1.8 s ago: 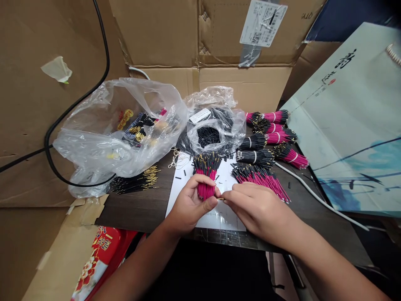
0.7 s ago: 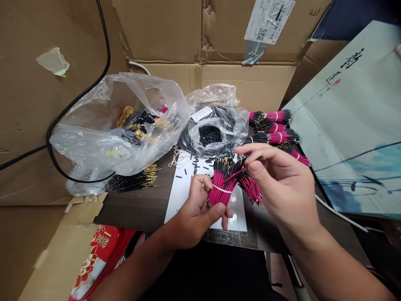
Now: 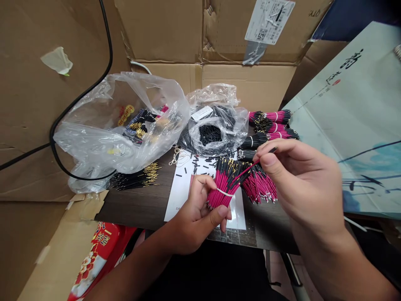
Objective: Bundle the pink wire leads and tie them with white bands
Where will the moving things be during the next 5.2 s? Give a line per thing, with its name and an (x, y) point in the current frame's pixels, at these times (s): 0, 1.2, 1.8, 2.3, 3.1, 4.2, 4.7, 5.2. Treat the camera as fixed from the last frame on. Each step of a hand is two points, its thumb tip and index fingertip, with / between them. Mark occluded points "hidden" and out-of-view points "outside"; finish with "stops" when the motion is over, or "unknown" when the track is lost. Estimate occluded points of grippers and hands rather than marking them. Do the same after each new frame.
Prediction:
banded bundle of pink wire leads: (224, 186) (227, 187) (225, 189) (222, 191) (222, 191) (232, 194) (246, 173) (235, 177)
left hand: (226, 208)/(214, 195) (230, 208)/(217, 195) (231, 205)/(215, 192) (231, 204)/(213, 193) (230, 204)/(215, 191) (215, 196)/(215, 177) (240, 164)/(232, 165) (239, 181)/(223, 173)
right hand: (260, 156)/(258, 155) (251, 167)/(262, 154) (252, 186)/(267, 176) (255, 194)/(265, 184) (244, 195)/(245, 185) (256, 182)/(235, 172) (280, 173)/(262, 145) (259, 169)/(236, 157)

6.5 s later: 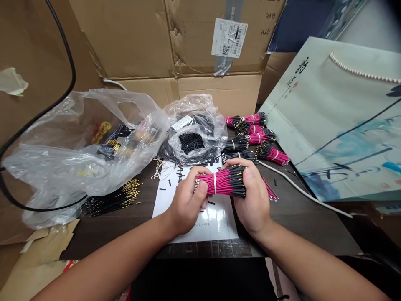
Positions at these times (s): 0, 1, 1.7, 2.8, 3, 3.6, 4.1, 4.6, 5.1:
banded bundle of pink wire leads: (221, 182) (220, 195) (215, 187) (231, 192) (225, 201) (223, 183) (221, 187) (225, 181) (218, 171)
left hand: (206, 183)/(210, 175) (218, 192)/(214, 186) (219, 196)/(212, 180) (226, 207)/(224, 186) (233, 219)/(229, 190) (220, 203)/(227, 192) (221, 203)/(226, 195) (214, 181)/(212, 173) (211, 181)/(210, 164)
right hand: (246, 168)/(229, 164) (244, 171)/(221, 163) (251, 164)/(222, 156) (257, 183)/(240, 177) (247, 191)/(229, 182) (243, 165)/(217, 160) (233, 166)/(214, 165) (246, 169)/(237, 161) (251, 154)/(226, 147)

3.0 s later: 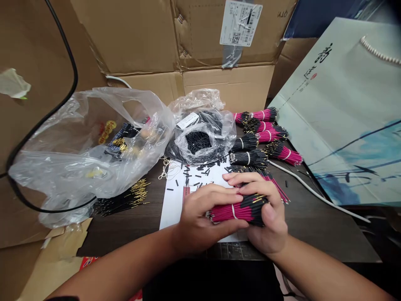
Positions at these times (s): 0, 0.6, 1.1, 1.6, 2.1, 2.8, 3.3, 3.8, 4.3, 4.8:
banded bundle of pink wire leads: (238, 210) (234, 188) (231, 191) (237, 186) (228, 174) (221, 191) (229, 194) (221, 187) (232, 183) (229, 187)
left hand: (245, 227)/(243, 198) (230, 207)/(239, 198) (231, 207)/(237, 201) (226, 187)/(222, 177) (221, 185)/(219, 167) (211, 173)/(215, 178) (231, 192)/(234, 188) (213, 167)/(218, 173) (240, 213)/(229, 160) (243, 209)/(230, 162)
right hand: (263, 200)/(243, 190) (256, 169)/(227, 162) (245, 170)/(224, 168) (259, 174)/(251, 165) (265, 158)/(237, 149) (246, 176)/(224, 177) (258, 170)/(231, 159) (218, 206)/(222, 164) (245, 162)/(235, 169) (244, 173)/(231, 175)

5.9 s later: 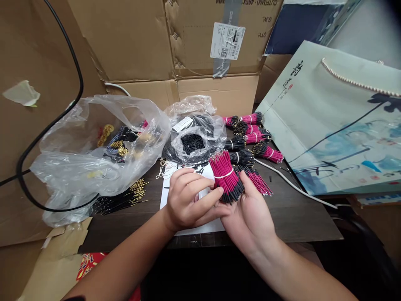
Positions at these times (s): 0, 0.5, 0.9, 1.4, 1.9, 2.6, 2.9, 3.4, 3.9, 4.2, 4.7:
banded bundle of pink wire leads: (226, 177) (216, 192) (208, 188) (215, 198) (217, 197) (217, 193) (217, 193) (219, 193) (216, 193) (216, 192) (223, 197)
left hand: (228, 212)/(222, 192) (205, 188)/(209, 182) (225, 203)/(218, 206) (237, 221)/(228, 225) (240, 217)/(228, 197) (223, 197)/(225, 212) (221, 198)/(223, 210) (222, 198)/(224, 206) (222, 197)/(223, 206) (222, 197)/(224, 207) (235, 224)/(230, 183)
right hand: (239, 170)/(220, 164) (226, 170)/(217, 178) (244, 187)/(228, 169) (229, 206)/(225, 179) (229, 205)/(231, 173) (224, 203)/(225, 180) (222, 201)/(224, 181) (225, 199)/(226, 180) (225, 196)/(226, 181) (225, 192)/(225, 184) (233, 184)/(234, 182)

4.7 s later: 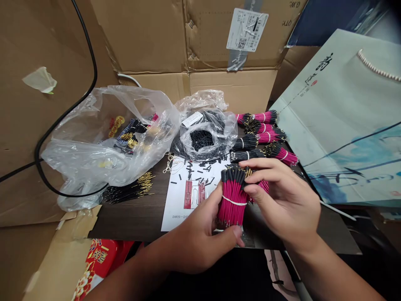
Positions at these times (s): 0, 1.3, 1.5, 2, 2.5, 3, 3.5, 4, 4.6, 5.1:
banded bundle of pink wire leads: (234, 197) (237, 201) (238, 201) (223, 190) (218, 194) (218, 199) (219, 203) (218, 200) (215, 195) (216, 196)
left hand: (245, 228)/(241, 183) (244, 249)/(228, 178) (245, 247)/(230, 178) (209, 188)/(218, 172) (199, 177)/(213, 185) (203, 178)/(209, 187) (209, 189)/(221, 191) (217, 195)/(221, 206) (216, 186)/(220, 199) (216, 184)/(219, 198)
right hand: (245, 185)/(248, 183) (255, 182)/(260, 177) (254, 182)/(260, 176) (245, 199)/(245, 170) (237, 195)/(223, 169) (270, 229)/(240, 165) (221, 209)/(231, 182) (224, 205)/(226, 182) (225, 196)/(225, 179) (225, 194)/(221, 180)

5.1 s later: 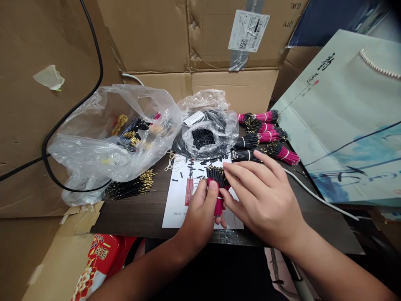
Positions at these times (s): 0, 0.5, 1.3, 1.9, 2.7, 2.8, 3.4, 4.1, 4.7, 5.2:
left hand: (217, 180)/(220, 194) (217, 178)/(220, 192) (217, 177)/(221, 191) (213, 176)/(221, 191) (222, 184)/(234, 206) (222, 183)/(235, 208) (232, 199)/(234, 209) (232, 207)/(235, 214) (233, 203)/(235, 214) (233, 202)/(227, 214)
right hand: (225, 189)/(222, 175) (228, 186)/(229, 168) (229, 181)/(228, 173) (230, 182)/(227, 172) (233, 192)/(236, 165) (231, 194)/(235, 165) (232, 192)/(236, 176) (228, 191)/(233, 176) (234, 185)/(233, 177) (236, 186)/(238, 180)

